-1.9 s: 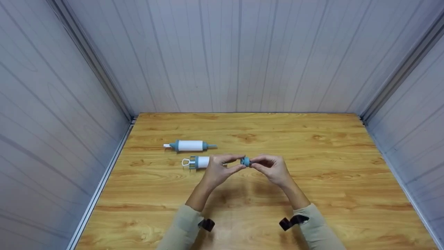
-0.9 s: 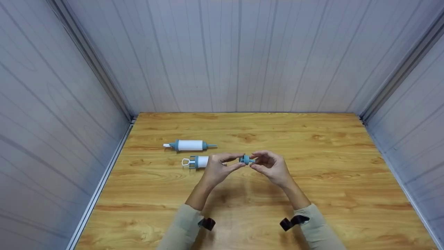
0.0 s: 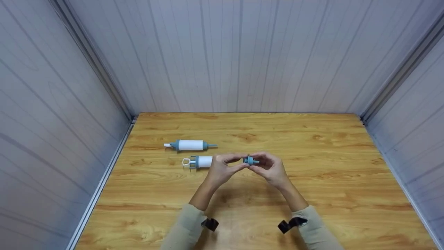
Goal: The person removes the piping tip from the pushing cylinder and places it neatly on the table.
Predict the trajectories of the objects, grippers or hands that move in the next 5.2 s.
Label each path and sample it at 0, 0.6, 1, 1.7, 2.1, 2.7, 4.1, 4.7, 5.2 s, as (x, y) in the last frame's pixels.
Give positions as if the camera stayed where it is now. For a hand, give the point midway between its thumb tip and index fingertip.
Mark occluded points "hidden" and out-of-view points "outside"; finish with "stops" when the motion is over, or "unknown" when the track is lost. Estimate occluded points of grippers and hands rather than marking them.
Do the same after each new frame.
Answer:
blue piping tip: (246, 160) (247, 161) (246, 162) (247, 161) (247, 161) (251, 159) (260, 152) (261, 153) (264, 155)
blue screw ring: (250, 161) (252, 161) (253, 160) (254, 160) (258, 160) (268, 159) (281, 151) (283, 155) (285, 158)
left hand: (246, 159) (244, 159) (243, 160) (242, 159) (242, 158) (246, 157) (254, 151) (256, 153) (259, 154)
right hand: (248, 161) (250, 160) (251, 160) (253, 160) (256, 160) (266, 158) (280, 150) (281, 154) (283, 156)

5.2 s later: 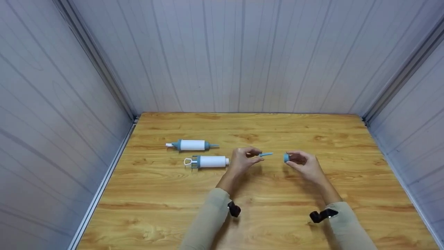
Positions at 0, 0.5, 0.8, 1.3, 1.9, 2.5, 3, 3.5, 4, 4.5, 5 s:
blue piping tip: (266, 155) (265, 158) (264, 160) (263, 163) stops
blue screw ring: (287, 158) (291, 161) (293, 162) (295, 163) (296, 164) stops
left hand: (260, 154) (261, 158) (259, 159) (259, 161) (259, 162) (259, 163) (260, 163) (262, 158) (260, 155) (252, 150) (240, 144)
right hand: (285, 157) (289, 160) (291, 160) (293, 162) (293, 163) (293, 164) (293, 164) (295, 163) (297, 160) (292, 158) (282, 160)

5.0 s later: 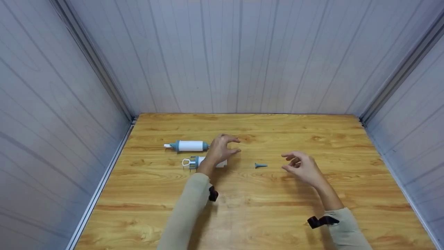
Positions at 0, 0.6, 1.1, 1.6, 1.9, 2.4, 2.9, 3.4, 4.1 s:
left hand: (238, 144) (222, 138) (209, 138) (195, 141) (191, 142) (186, 145) (183, 146) (181, 148) (179, 147)
right hand: (280, 160) (270, 160) (269, 157) (271, 158) (274, 158) (280, 153) (280, 153) (275, 154) (273, 157)

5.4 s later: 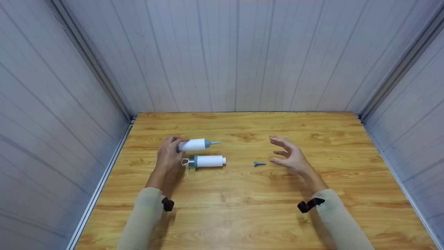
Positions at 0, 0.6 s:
white and blue piping syringe with nozzle: (193, 145) (202, 143)
left hand: (185, 145) (194, 143)

